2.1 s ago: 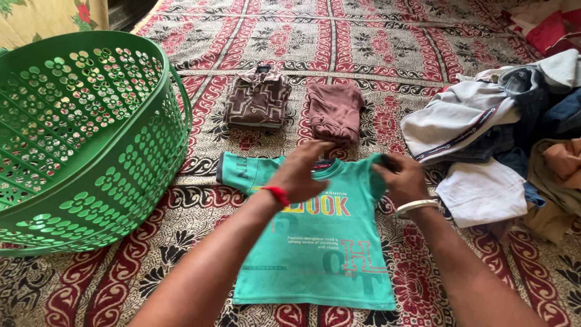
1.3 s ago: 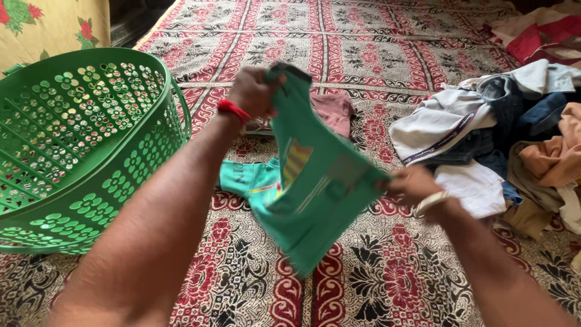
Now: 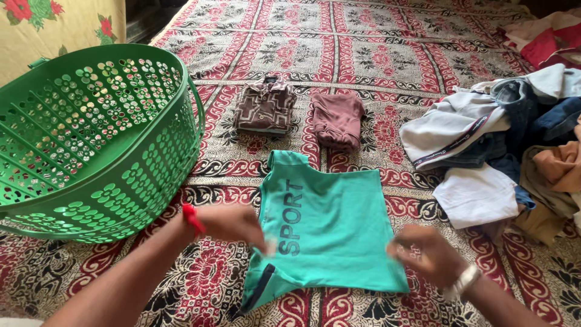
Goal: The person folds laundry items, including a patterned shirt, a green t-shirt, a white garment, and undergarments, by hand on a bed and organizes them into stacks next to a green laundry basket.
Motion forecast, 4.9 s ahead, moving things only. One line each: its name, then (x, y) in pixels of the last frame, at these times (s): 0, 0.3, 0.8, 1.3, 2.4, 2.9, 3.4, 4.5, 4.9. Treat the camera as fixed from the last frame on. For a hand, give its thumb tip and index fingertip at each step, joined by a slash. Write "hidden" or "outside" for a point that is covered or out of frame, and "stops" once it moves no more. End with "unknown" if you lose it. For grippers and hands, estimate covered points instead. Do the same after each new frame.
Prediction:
left hand: (267, 249)/(258, 248) (271, 134)/(259, 159) (279, 149)/(271, 140) (270, 173)/(259, 154) (285, 159)/(286, 149) (301, 178)/(280, 152) (284, 189)/(274, 164) (291, 310)/(268, 230) (311, 265)/(292, 222)
right hand: (383, 247)/(395, 248) (365, 178)/(378, 157) (367, 174)/(371, 171) (373, 169)/(386, 170) (372, 179)/(384, 158) (345, 185)/(365, 166) (284, 286)/(285, 257) (364, 254)/(405, 233) (342, 251)/(367, 217)

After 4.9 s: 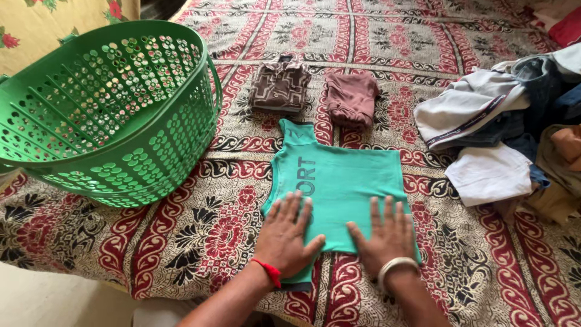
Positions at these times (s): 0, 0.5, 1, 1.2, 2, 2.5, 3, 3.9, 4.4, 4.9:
left hand: (321, 235)/(304, 195) (329, 180)/(313, 154) (296, 131)/(281, 125) (292, 120)/(290, 117) (306, 131)/(309, 113) (287, 175)/(294, 169) (302, 155)/(299, 159) (322, 182)/(299, 155) (293, 170)/(287, 150) (279, 160)/(269, 142)
right hand: (351, 224)/(377, 194) (337, 189)/(350, 165) (352, 174)/(374, 151) (351, 174)/(373, 151) (386, 158)/(384, 153) (393, 176)/(395, 174) (356, 172)/(352, 161) (329, 169)/(338, 147) (351, 173)/(363, 158) (275, 204)/(293, 169)

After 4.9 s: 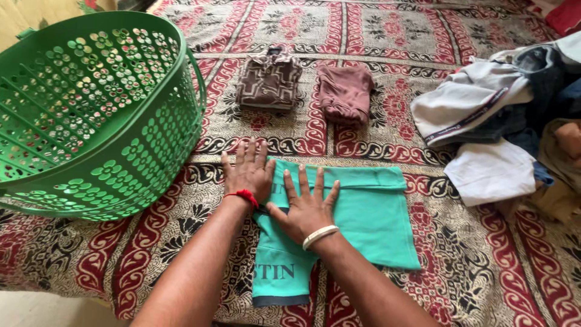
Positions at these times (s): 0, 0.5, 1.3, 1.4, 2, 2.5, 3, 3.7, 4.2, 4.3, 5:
green printed t-shirt: (345, 218) (338, 222) (344, 199) (335, 196) (343, 202) (337, 202) (330, 197) (330, 197) (330, 197) (330, 197) (335, 195)
left hand: (273, 161)/(263, 141) (268, 176)/(276, 168) (285, 185)/(288, 188) (281, 181)/(283, 186) (278, 175)/(275, 180) (262, 169)/(256, 168) (304, 179)/(288, 156) (303, 178)/(308, 165) (304, 171)/(303, 165) (304, 170)/(302, 159) (291, 161)/(265, 159)
right hand: (269, 209)/(288, 170) (306, 303)/(290, 260) (300, 195)/(306, 190) (311, 220)/(319, 204) (413, 213)/(411, 215) (404, 205)/(412, 207) (337, 202)/(349, 174) (365, 192)/(360, 182) (332, 180)/(336, 181) (316, 186)/(321, 160) (379, 173)/(412, 176)

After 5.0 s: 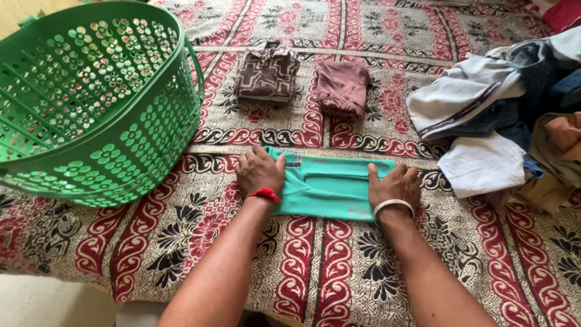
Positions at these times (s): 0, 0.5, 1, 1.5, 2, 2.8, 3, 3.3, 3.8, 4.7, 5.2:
green printed t-shirt: (327, 186) (336, 182) (334, 162) (335, 162) (335, 162) (336, 163) (324, 162) (301, 161) (306, 148) (297, 162) (331, 107)
left hand: (283, 155)/(258, 153) (288, 145)/(271, 144) (292, 129)/(274, 130) (313, 135)/(308, 127) (313, 152)/(303, 132) (325, 147)/(313, 131) (323, 124)/(329, 124) (284, 133)/(289, 138) (282, 137)/(277, 120) (278, 154)/(267, 132) (271, 129)/(296, 148)
right hand: (370, 166)/(402, 169) (386, 158)/(399, 165) (385, 144)/(402, 146) (354, 146)/(357, 147) (372, 152)/(403, 136) (381, 130)/(393, 137) (339, 112)/(342, 125) (330, 114)/(314, 128) (286, 170)/(292, 137) (316, 149)/(323, 161) (343, 105)/(342, 111)

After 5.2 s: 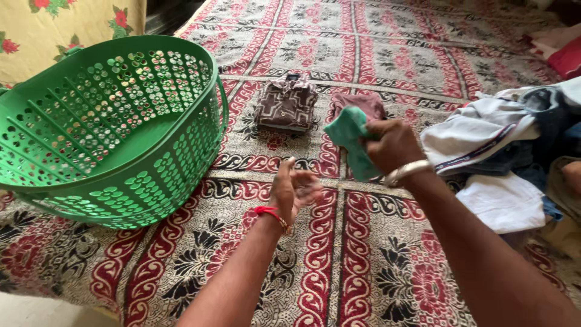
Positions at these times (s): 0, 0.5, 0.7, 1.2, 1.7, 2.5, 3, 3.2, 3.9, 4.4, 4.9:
green printed t-shirt: (352, 138) (340, 222) (347, 222) (337, 214) (303, 134) (289, 90) (291, 97) stops
small white pants: (504, 202) (504, 202) (504, 202) (504, 202) (504, 202) (504, 202) (504, 202) (504, 202) (504, 202) (504, 202) (469, 210)
left hand: (291, 156)/(314, 175) (325, 189)/(329, 190) (326, 205)/(328, 199) (315, 195)/(319, 185) (279, 119)/(285, 112) (282, 87)/(280, 74) (280, 105)/(276, 83) (271, 106)/(246, 98) (334, 178)/(306, 167) (471, 212)/(457, 201) (486, 222)/(466, 199)
right hand: (364, 137)/(362, 141) (356, 244)/(348, 230) (374, 210)/(382, 196) (359, 196)/(350, 192) (330, 121)/(330, 118) (286, 98)/(300, 80) (282, 110)/(314, 90) (288, 123)/(323, 111) (362, 193)/(366, 185) (492, 223)/(497, 223) (462, 238)/(458, 221)

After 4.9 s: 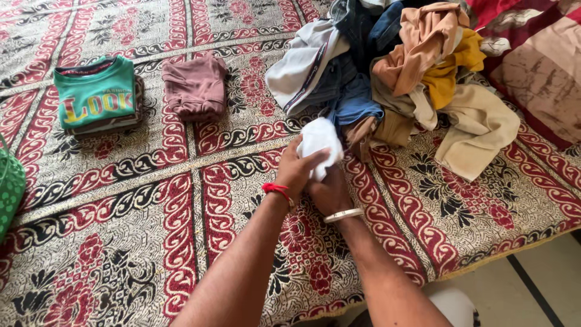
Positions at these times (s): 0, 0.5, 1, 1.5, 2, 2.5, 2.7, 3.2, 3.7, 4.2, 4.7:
small white pants: (320, 145) (295, 186) (232, 196) (215, 185) (217, 198) (200, 199) (207, 201) (217, 193) (216, 180) (217, 118) (237, 219)
left hand: (325, 154)/(312, 137) (275, 157)/(287, 167) (164, 189)/(169, 184) (136, 206)/(134, 194) (147, 213)/(131, 215) (146, 229)/(132, 215) (117, 220)/(132, 215) (170, 198)/(185, 179) (139, 162)/(144, 156) (118, 141)/(115, 146) (195, 260)/(177, 259)
right hand: (308, 178)/(304, 162) (303, 179)/(294, 174) (275, 169)/(274, 192) (280, 179)/(276, 180) (254, 196)/(255, 183) (213, 205)/(213, 181) (232, 166)/(232, 160) (220, 187)/(211, 150) (227, 161)/(236, 160) (250, 124)/(250, 117) (274, 207)/(271, 209)

